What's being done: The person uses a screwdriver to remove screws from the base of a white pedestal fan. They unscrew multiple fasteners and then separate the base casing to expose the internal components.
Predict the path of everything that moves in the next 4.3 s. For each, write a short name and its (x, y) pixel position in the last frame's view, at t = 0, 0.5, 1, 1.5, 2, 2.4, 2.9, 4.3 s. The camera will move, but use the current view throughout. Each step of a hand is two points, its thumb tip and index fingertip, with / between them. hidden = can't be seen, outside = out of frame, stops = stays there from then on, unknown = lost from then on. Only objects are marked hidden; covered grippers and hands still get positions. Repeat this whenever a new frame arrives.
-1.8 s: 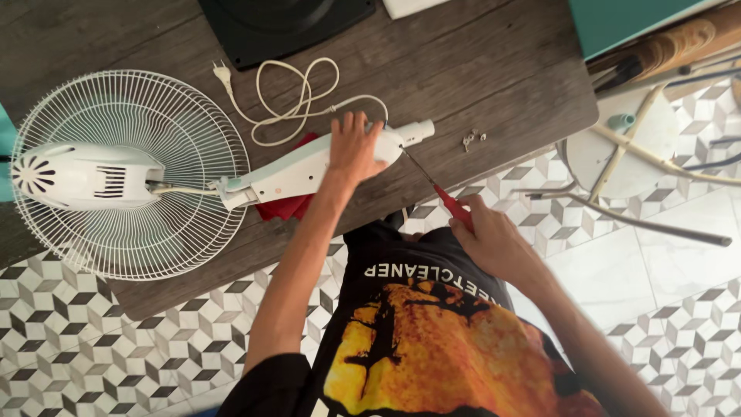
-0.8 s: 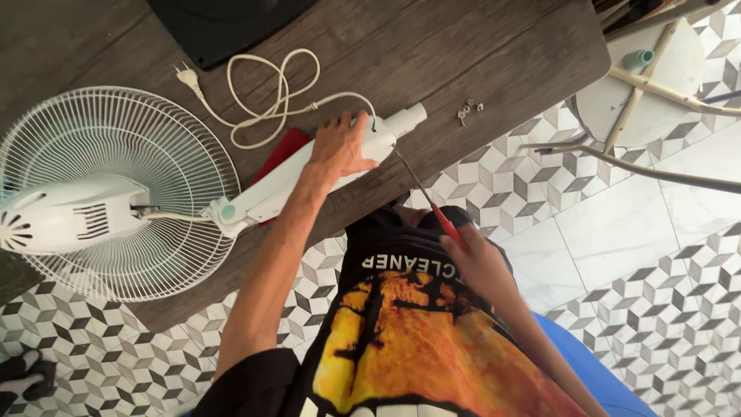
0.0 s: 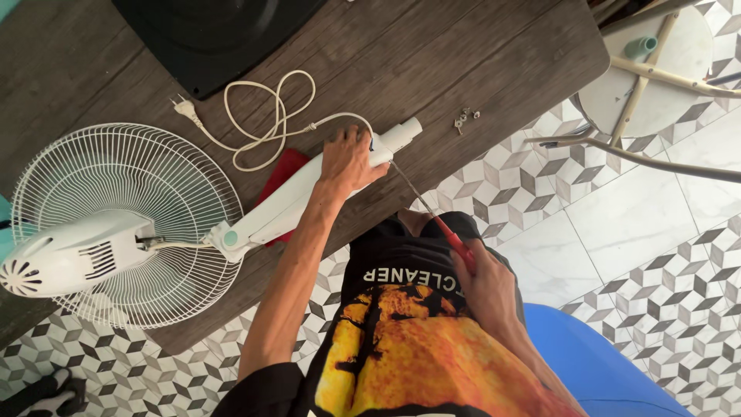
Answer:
red-handled screwdriver: (438, 220) (437, 222) (436, 220) (430, 221) (440, 212) (437, 219) (428, 222) (421, 220)
white pedestal fan: (223, 241) (224, 241) (220, 233) (223, 236) (225, 234) (224, 232) (219, 230) (215, 227)
left hand: (383, 165)/(364, 135) (384, 164)/(363, 129) (381, 162)/(363, 133) (382, 160)/(364, 130) (384, 155)/(364, 125) (385, 156)/(366, 126) (378, 136)/(362, 123) (385, 142)/(364, 125)
right hand: (456, 255)/(467, 250) (474, 250)/(463, 270) (454, 259)/(468, 254) (464, 255)/(457, 264) (488, 254)/(472, 252) (460, 266)/(470, 260) (456, 255)/(445, 262) (436, 256)/(441, 256)

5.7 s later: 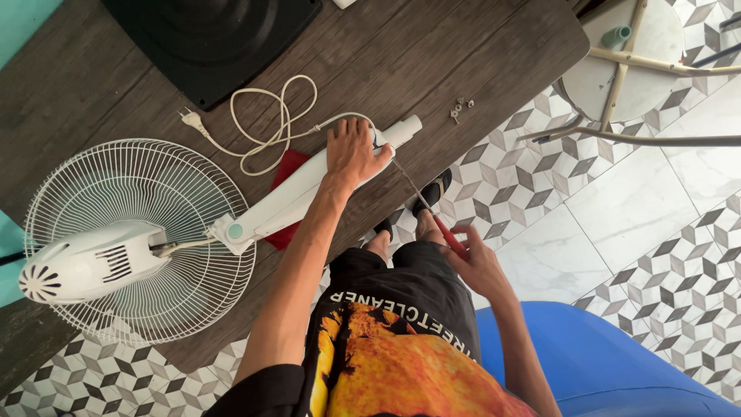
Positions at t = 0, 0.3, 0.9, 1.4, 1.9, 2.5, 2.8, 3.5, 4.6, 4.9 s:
right hand: (447, 249)/(456, 238) (444, 252)/(457, 243) (446, 245)/(452, 236) (443, 247)/(450, 240) (469, 244)/(451, 240) (454, 246)/(463, 238) (483, 242)/(459, 253) (470, 246)/(447, 254) (461, 241)/(453, 253) (449, 248)/(465, 237)

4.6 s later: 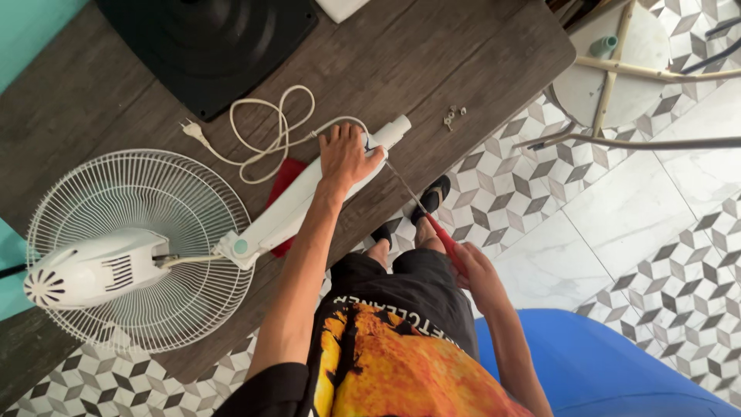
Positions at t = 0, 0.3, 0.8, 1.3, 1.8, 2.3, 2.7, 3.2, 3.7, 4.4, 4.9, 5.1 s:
red-handled screwdriver: (428, 217) (426, 212) (429, 214) (463, 182) (396, 107) stops
white pedestal fan: (234, 249) (233, 247) (236, 250) (230, 245) (237, 247) (243, 246) (248, 255) (246, 254) (251, 244) (263, 257) stops
white plastic casing cover: (303, 219) (300, 213) (303, 216) (298, 207) (308, 189) (312, 187) (312, 188) (304, 177) (305, 173) (321, 164) (350, 106) (386, 100)
left hand: (381, 148)/(358, 139) (375, 144)/(353, 134) (376, 144)/(354, 137) (372, 141)/(356, 124) (365, 165)/(356, 128) (376, 165)/(364, 125) (377, 164)/(362, 123) (365, 147)/(350, 109) (371, 150)/(338, 99) (323, 206)/(265, 174) (294, 195)/(249, 190) (377, 139)/(373, 124)
right hand: (457, 245)/(450, 256) (446, 251)/(461, 240) (456, 249)/(461, 245) (480, 223)/(486, 218) (399, 155)/(415, 139) (380, 140)/(373, 118) (383, 139)/(375, 120) (383, 140)/(373, 117) (381, 103)/(364, 114) (378, 104)/(366, 106) (445, 71)/(432, 71) (483, 84)/(471, 87)

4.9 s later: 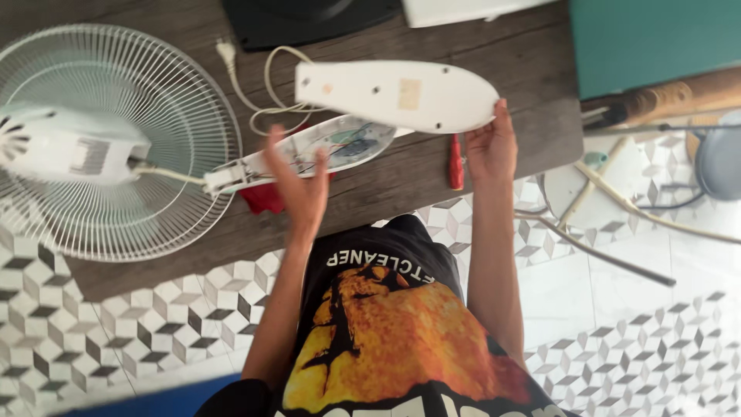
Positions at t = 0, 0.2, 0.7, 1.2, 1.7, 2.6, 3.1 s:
white plastic casing cover: (401, 94) (431, 104) (508, 127) (486, 135) (564, 126) (537, 140) (533, 141)
left hand: (326, 149)/(282, 123) (425, 134)/(417, 120) (461, 157)/(459, 152) (496, 150)/(477, 142) (528, 144)/(515, 136) (459, 203)/(455, 192) (468, 218)/(463, 207)
right hand: (504, 104)/(493, 99) (524, 131)/(512, 129) (564, 180)/(552, 169) (553, 162)/(544, 157) (639, 172)/(629, 163) (527, 209)/(523, 202) (521, 212)/(537, 193)

